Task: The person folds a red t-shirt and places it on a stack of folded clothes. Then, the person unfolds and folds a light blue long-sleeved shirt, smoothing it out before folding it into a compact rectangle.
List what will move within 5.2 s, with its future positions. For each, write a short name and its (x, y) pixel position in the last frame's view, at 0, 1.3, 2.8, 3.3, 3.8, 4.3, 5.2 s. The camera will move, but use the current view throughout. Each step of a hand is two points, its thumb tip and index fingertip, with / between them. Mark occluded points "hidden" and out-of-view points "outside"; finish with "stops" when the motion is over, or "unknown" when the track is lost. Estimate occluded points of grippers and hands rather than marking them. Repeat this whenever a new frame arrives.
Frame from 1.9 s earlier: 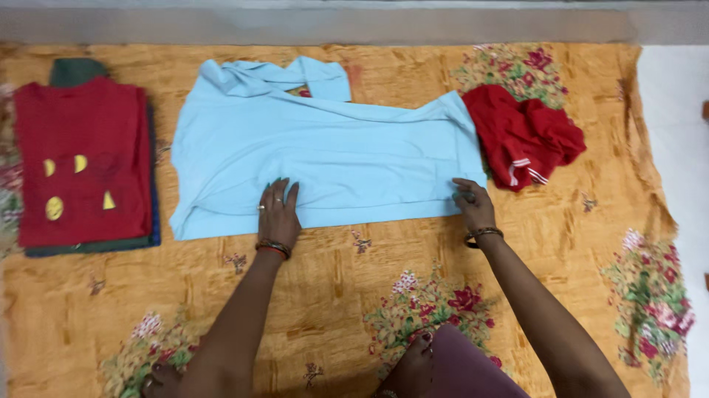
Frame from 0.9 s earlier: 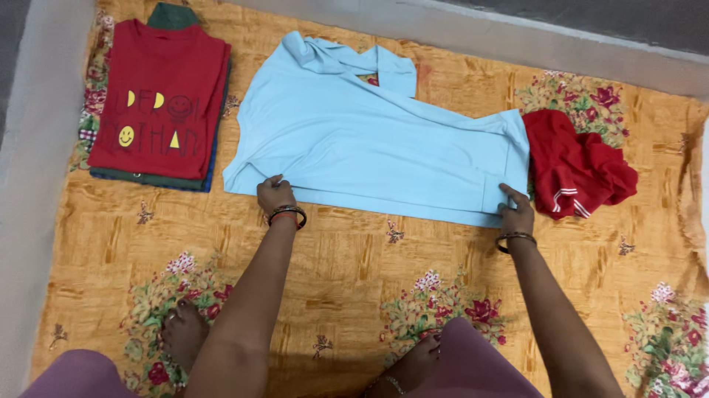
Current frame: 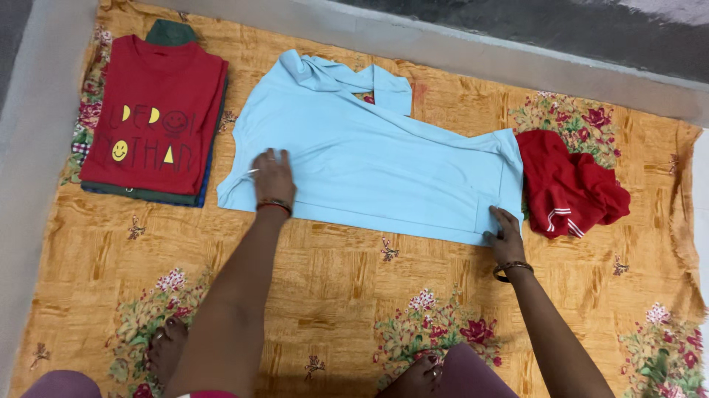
light blue long-sleeved shirt: (369, 166) (368, 171) (352, 164) (360, 171) (350, 167) (353, 164) (363, 176)
left hand: (282, 178)/(281, 154) (279, 200)/(257, 173) (244, 118)/(232, 104) (251, 93)/(243, 83) (239, 91)/(234, 81) (246, 110)/(244, 104) (246, 126)/(241, 123)
right hand: (486, 235)/(491, 207) (471, 260)/(487, 228) (382, 179)/(380, 151) (338, 134)/(338, 108) (358, 112)/(367, 96) (434, 83)/(438, 86) (469, 179)/(486, 163)

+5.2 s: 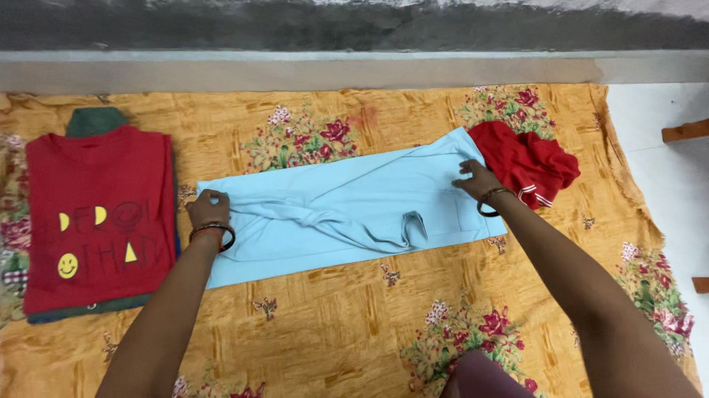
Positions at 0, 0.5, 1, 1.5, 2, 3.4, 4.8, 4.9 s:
light blue long-sleeved shirt: (354, 210) (350, 203) (347, 205) (354, 214) (353, 214) (354, 217) (366, 221) (358, 223)
left hand: (223, 198)/(216, 196) (225, 200)/(218, 189) (226, 205)/(213, 178) (218, 205)/(219, 183) (227, 207)/(222, 177) (279, 210)/(271, 183) (318, 240)/(304, 206) (295, 239)/(277, 207)
right hand: (453, 184)/(461, 166) (460, 137)/(471, 119) (462, 128)/(463, 123) (514, 159)/(510, 158) (488, 166)/(482, 151) (431, 192)/(438, 163) (418, 212)/(436, 181) (426, 205)/(451, 181)

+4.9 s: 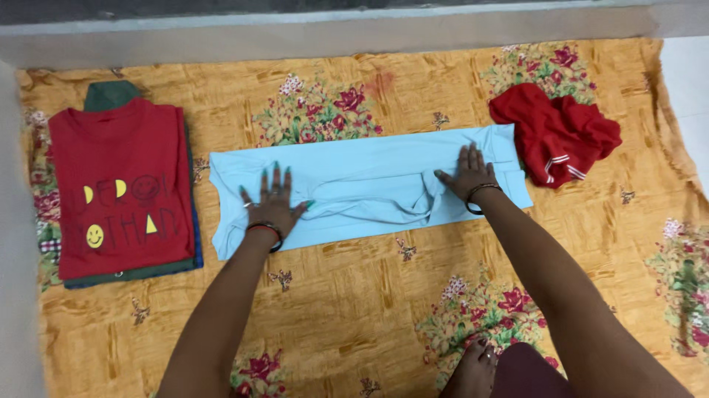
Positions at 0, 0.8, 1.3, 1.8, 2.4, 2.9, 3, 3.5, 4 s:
crumpled red garment with white stripes: (556, 133) (556, 133) (569, 126) stops
left hand: (306, 202)/(288, 170) (345, 200)/(324, 157) (345, 202)/(322, 158) (345, 200)/(322, 158) (347, 200)/(323, 158) (348, 200)/(323, 157) (348, 199)/(323, 156) (343, 182)/(324, 151) (355, 181)/(356, 164)
right hand: (439, 172)/(466, 148) (474, 151)/(483, 137) (518, 129)/(524, 114) (496, 133)/(500, 139) (503, 149)/(500, 128) (461, 141)/(478, 115) (411, 168)/(420, 136) (496, 168)/(490, 156) (494, 167)/(497, 158)

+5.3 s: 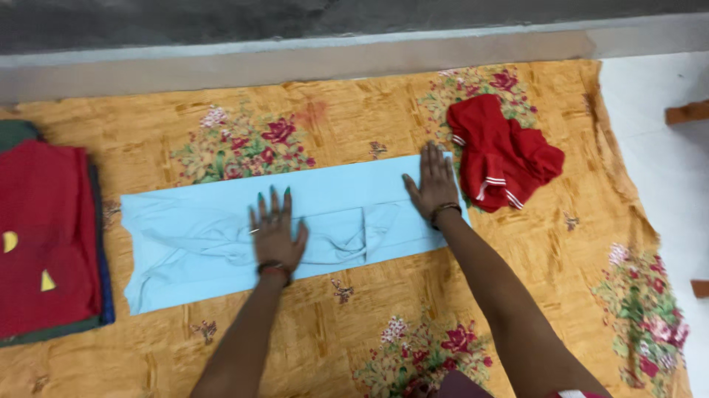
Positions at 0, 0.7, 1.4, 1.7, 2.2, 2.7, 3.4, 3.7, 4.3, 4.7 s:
light blue long-sleeved shirt: (297, 227) (291, 231) (294, 227) (294, 228) (291, 235) (305, 233) (279, 243) (283, 241) (278, 243) (271, 243)
left hand: (302, 219)/(286, 189) (235, 203)/(202, 187) (243, 199)/(211, 184) (243, 198)/(212, 184) (244, 199)/(210, 182) (220, 238)/(216, 210) (160, 227)/(139, 199) (127, 217)/(132, 205) (148, 225)/(149, 209) (128, 231)/(103, 191)
right hand: (407, 175)/(429, 144) (396, 181)/(416, 150) (315, 200)/(336, 163) (374, 177)/(399, 148) (412, 178)/(437, 150) (275, 253)/(291, 213) (221, 263)/(243, 220) (217, 263)/(241, 221) stops

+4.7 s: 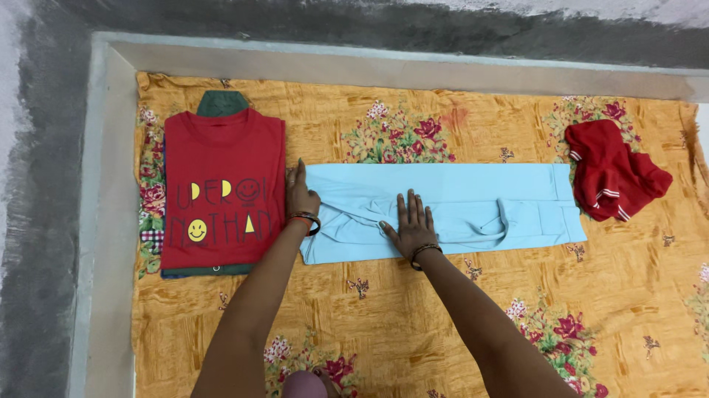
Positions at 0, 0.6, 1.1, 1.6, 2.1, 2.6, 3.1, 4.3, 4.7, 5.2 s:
left hand: (308, 190)/(298, 155) (353, 201)/(330, 166) (343, 211)/(322, 167) (347, 205)/(323, 170) (350, 211)/(354, 206) (346, 186)/(349, 183) (346, 183)/(347, 180) (323, 189)/(330, 179) (332, 195)/(337, 185) (354, 209)/(365, 196)
right hand: (382, 224)/(400, 195) (384, 225)/(402, 195) (338, 210)/(349, 179) (436, 204)/(451, 181) (398, 216)/(402, 218) (435, 178)/(440, 165) (395, 192)/(405, 200) (413, 218)/(416, 226) (392, 220)/(396, 204) (401, 218)/(409, 202)

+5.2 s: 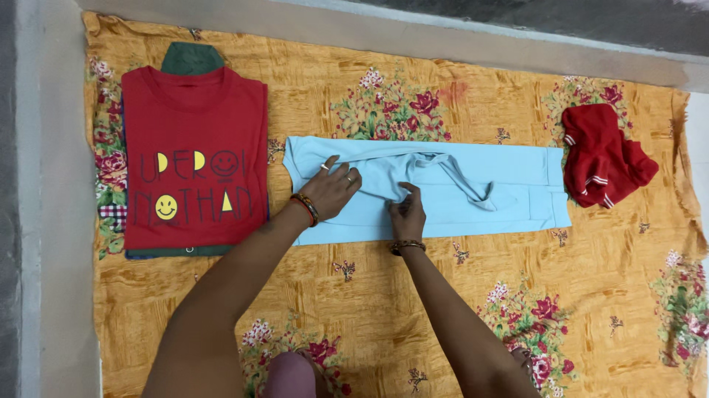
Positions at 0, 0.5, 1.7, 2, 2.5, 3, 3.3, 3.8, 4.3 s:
left hand: (343, 191)/(356, 177) (341, 197)/(349, 184) (323, 194)/(307, 160) (292, 150)/(289, 124) (322, 160)/(323, 144) (400, 194)/(397, 167) (402, 200)/(387, 170) (409, 199)/(397, 171) (410, 198)/(392, 170)
right hand: (391, 204)/(401, 188) (397, 220)/(394, 198) (366, 225)/(380, 193) (365, 225)/(381, 193) (365, 241)/(378, 204) (555, 215)/(546, 179) (540, 217)/(534, 198) (494, 206)/(501, 196) (545, 193)/(541, 180)

